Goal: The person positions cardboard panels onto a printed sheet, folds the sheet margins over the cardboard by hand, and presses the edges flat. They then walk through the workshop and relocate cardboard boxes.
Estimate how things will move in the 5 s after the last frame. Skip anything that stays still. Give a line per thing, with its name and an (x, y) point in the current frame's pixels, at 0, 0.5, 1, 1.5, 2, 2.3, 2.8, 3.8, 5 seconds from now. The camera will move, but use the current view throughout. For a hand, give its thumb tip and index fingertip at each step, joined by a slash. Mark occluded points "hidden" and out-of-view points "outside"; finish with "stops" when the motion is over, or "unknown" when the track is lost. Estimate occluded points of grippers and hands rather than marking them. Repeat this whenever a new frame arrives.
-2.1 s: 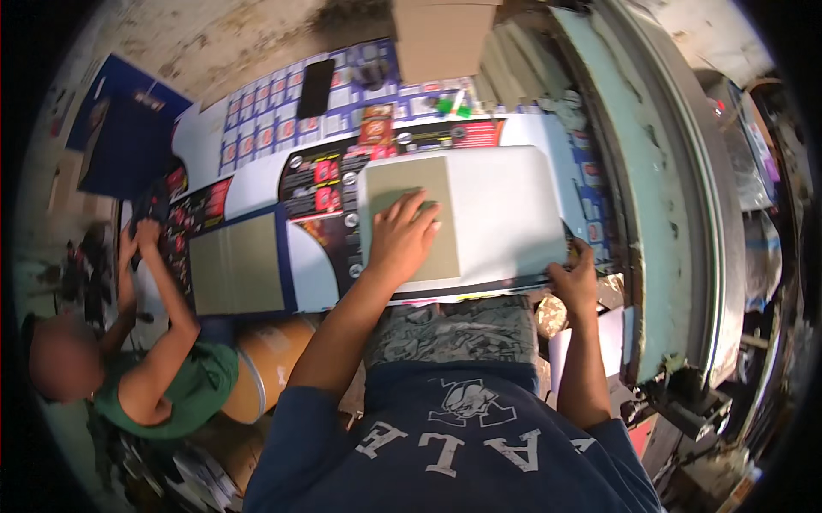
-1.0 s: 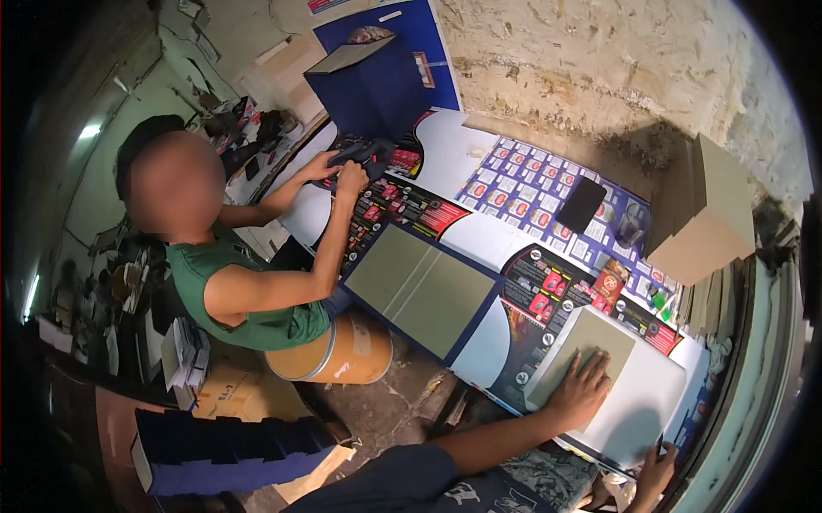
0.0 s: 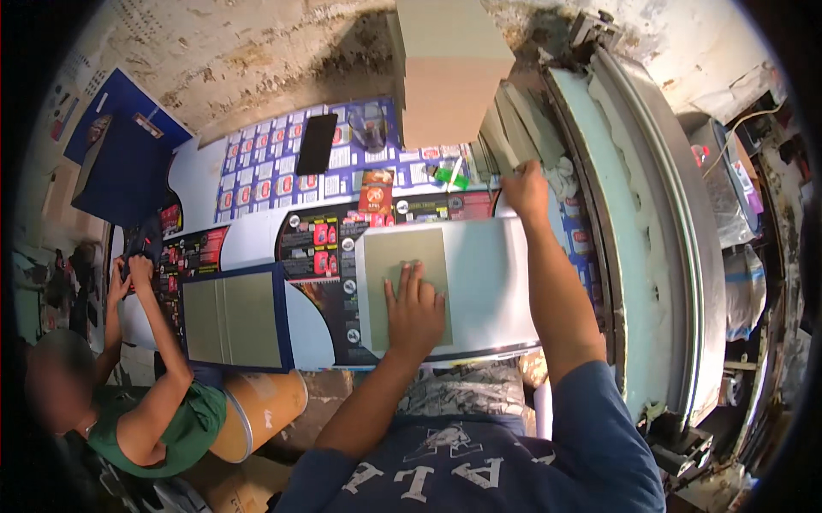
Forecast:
narrow cardboard spine strip: hidden (466, 262) (457, 279) (456, 283) stops
left hand: (441, 297)/(429, 292) (475, 283)/(478, 293) (466, 317)/(452, 282) (460, 332)/(447, 279) (460, 332)/(445, 282) (455, 326)/(446, 281) (449, 332)/(446, 282) stops
right hand: (499, 179)/(522, 170) (480, 327)/(483, 315) (458, 245)/(456, 210) (456, 247)/(458, 223) (453, 249)/(455, 227) (456, 257)/(454, 227) (471, 326)/(457, 275) (457, 297)/(452, 258) (460, 302)/(453, 259)

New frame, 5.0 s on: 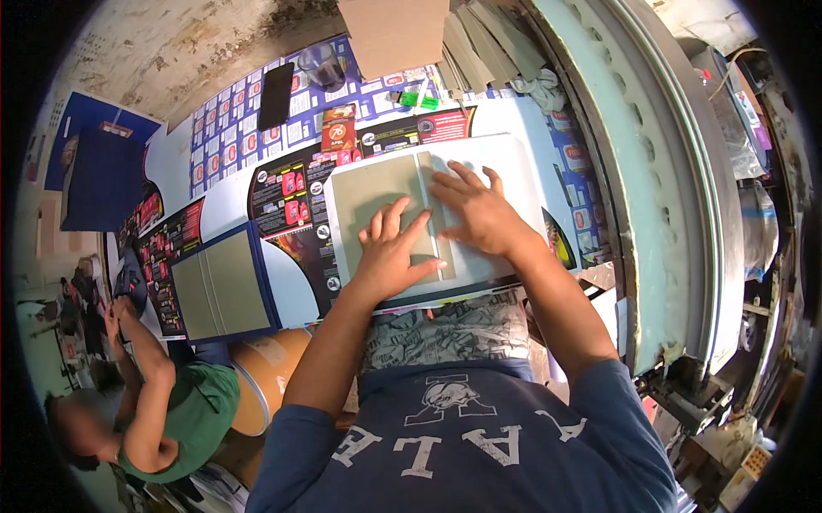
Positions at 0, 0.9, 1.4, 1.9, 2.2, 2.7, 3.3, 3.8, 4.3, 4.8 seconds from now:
grey cardboard panel: hidden outside (491, 191) (483, 204) stops
left hand: (439, 269)/(426, 214) outside (422, 142)/(422, 141) (449, 259)/(436, 196) stops
right hand: (447, 235)/(434, 188) (496, 250)/(503, 257) (553, 227)/(564, 184) (528, 218)/(535, 194) (531, 218)/(541, 198) (529, 218)/(535, 200) (527, 217)/(532, 201) (466, 200)/(471, 165) unknown

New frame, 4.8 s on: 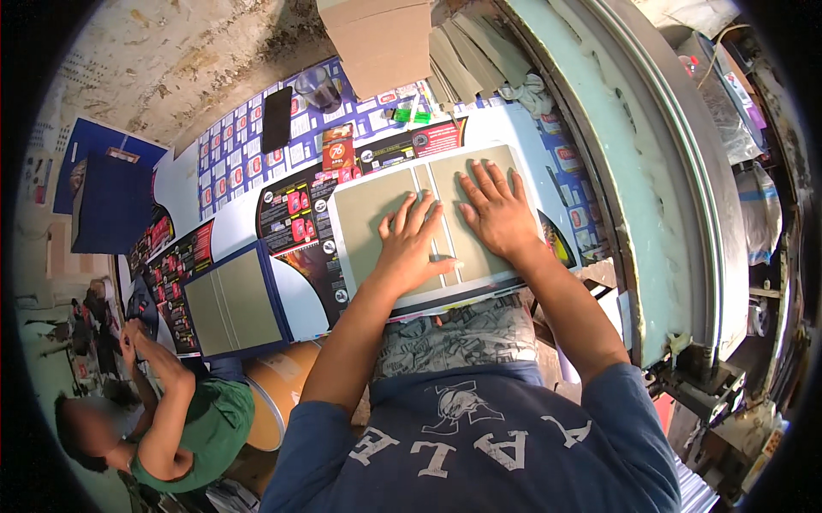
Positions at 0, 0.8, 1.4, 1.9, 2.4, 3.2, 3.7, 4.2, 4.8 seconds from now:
blue cover sheet with white back: (437, 227) (451, 259) (451, 270) (447, 262) (418, 270) (418, 262) (439, 260) (426, 267) (409, 278)
grey cardboard panel: (384, 235) (384, 239) (388, 257) (384, 252) (386, 254) (386, 262) (388, 263) (381, 268) (372, 274)
narrow cardboard spine strip: (438, 226) (436, 229) (437, 243) (435, 241) (434, 233) (438, 252) (441, 259) stops
grey cardboard panel: (483, 215) (481, 205) (479, 219) (477, 218) (493, 220) (487, 239) (489, 245) stops
left hand: (454, 268)/(438, 208) (432, 294)/(411, 243) (425, 301)/(418, 281) (423, 303)/(394, 262) (400, 320)/(379, 264) (430, 219)/(406, 193) (443, 228)/(433, 195) (408, 232)/(395, 202) (372, 250)/(351, 228)
right hand: (464, 207)/(464, 175) (473, 265)/(473, 221) (476, 268)/(480, 250) (458, 261)/(465, 223) (393, 283)/(392, 244) (455, 206)/(458, 174) (482, 218)/(497, 188) (466, 211)/(482, 173) (483, 214)/(508, 171)

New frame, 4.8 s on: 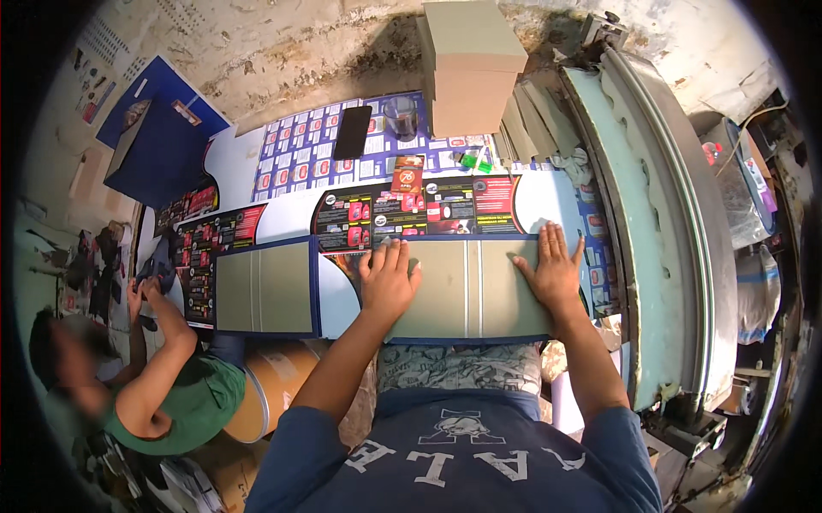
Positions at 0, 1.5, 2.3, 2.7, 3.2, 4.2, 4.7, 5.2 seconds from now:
blue cover sheet with white back: (467, 290) (424, 315) (430, 311) (431, 311) (427, 311) (462, 297) (470, 317) (469, 316)
grey cardboard panel: (414, 290) (394, 351) (402, 352) (401, 351) (394, 348) (440, 253) (470, 272) (469, 272)
narrow cardboard spine strip: (473, 290) (423, 316) (441, 324) (433, 319) (429, 314) (471, 292) (472, 319) (470, 318)
grey cardboard panel: (518, 289) (458, 277) (456, 275) (459, 278) (458, 278) (490, 338) (467, 361) (468, 361)
left hand: (416, 269)/(402, 245) (429, 233)/(434, 217) (475, 280)/(487, 255) (467, 266)/(473, 236) (438, 249)/(446, 229) (465, 301)/(448, 267) (463, 305)/(465, 280) (423, 255)/(414, 240)
right hand: (518, 259)/(545, 226) (497, 310)/(526, 285) (491, 300)/(514, 269) (477, 285)/(503, 254) (443, 264)/(462, 232) (471, 367)/(489, 342) (517, 253)/(524, 242) (519, 249)/(523, 243)

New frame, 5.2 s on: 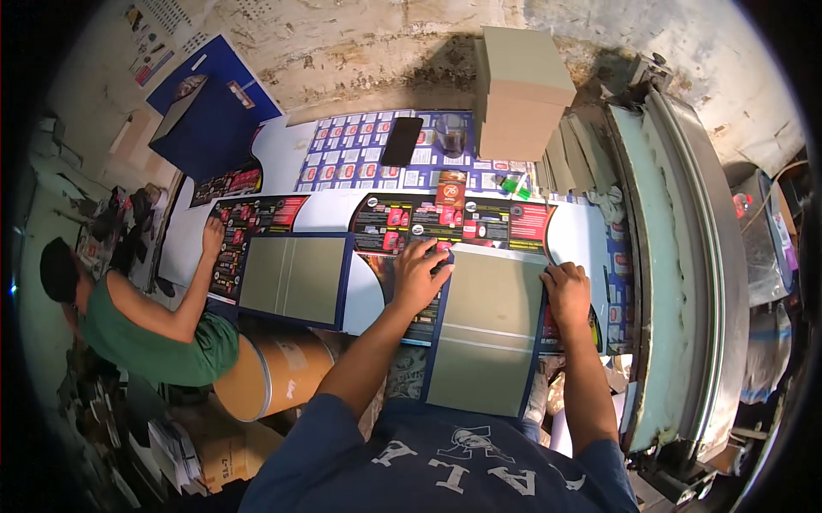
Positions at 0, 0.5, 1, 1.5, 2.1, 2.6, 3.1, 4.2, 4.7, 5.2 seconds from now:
blue cover sheet with white back: (488, 335) (490, 335) (489, 332) (484, 340) (485, 341) (473, 310) (341, 295) (292, 280) (297, 278) (299, 274)
grey cardboard panel: (495, 292) (495, 293) (498, 287) (489, 300) (490, 301) (444, 280) hidden hidden hidden hidden
narrow cardboard spine strip: (488, 337) (490, 337) (490, 336) (484, 342) (485, 342) (472, 307) hidden hidden hidden hidden
grey cardboard panel: (479, 378) (481, 380) (482, 376) (480, 382) (477, 383) (505, 337) hidden hidden hidden hidden
left hand: (453, 270)/(446, 254) (457, 270)/(449, 252) (471, 267)/(463, 244) (467, 288)/(462, 266) (460, 285)/(458, 265) (387, 307)/(393, 288) (233, 251)/(223, 229) (254, 326)/(231, 282) (254, 319)/(242, 278) (247, 315)/(233, 276)
right hand: (545, 277)/(550, 272) (545, 275)/(555, 266) (533, 277)/(538, 254) (519, 300)/(532, 271) (521, 294)/(548, 264) (514, 379)/(495, 352) (452, 296)/(454, 289) (365, 246)/(345, 229) (372, 237)/(360, 226) (362, 239)/(345, 217)

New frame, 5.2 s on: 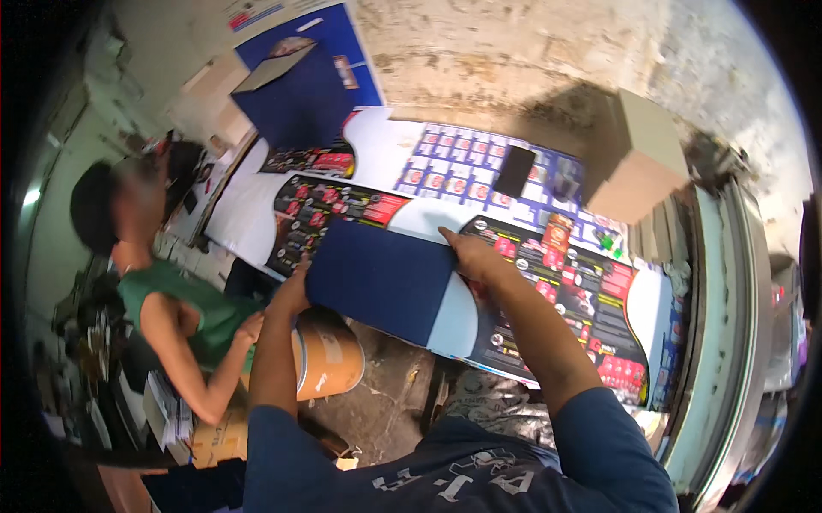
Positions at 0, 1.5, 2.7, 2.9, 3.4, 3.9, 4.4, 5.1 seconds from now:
blue cover sheet with white back: (380, 280) (403, 286) stops
blue cover sheet: hidden hidden (753, 371) (746, 349) (745, 359) (737, 368) (741, 359) (731, 351)
left hand: (305, 307)/(297, 263) (500, 311)/(508, 290) (526, 330)/(530, 313) (649, 351)/(659, 336) (729, 378)/(721, 375) (732, 378)/(724, 377) (730, 381)/(727, 374) (715, 367)/(719, 365)
right hand: (454, 260)/(440, 234) outside (761, 359)/(768, 353) (752, 341)/(765, 336) (744, 351)/(759, 333) (748, 356)/(754, 340) (742, 348)/(758, 334) (766, 328)/(757, 326)

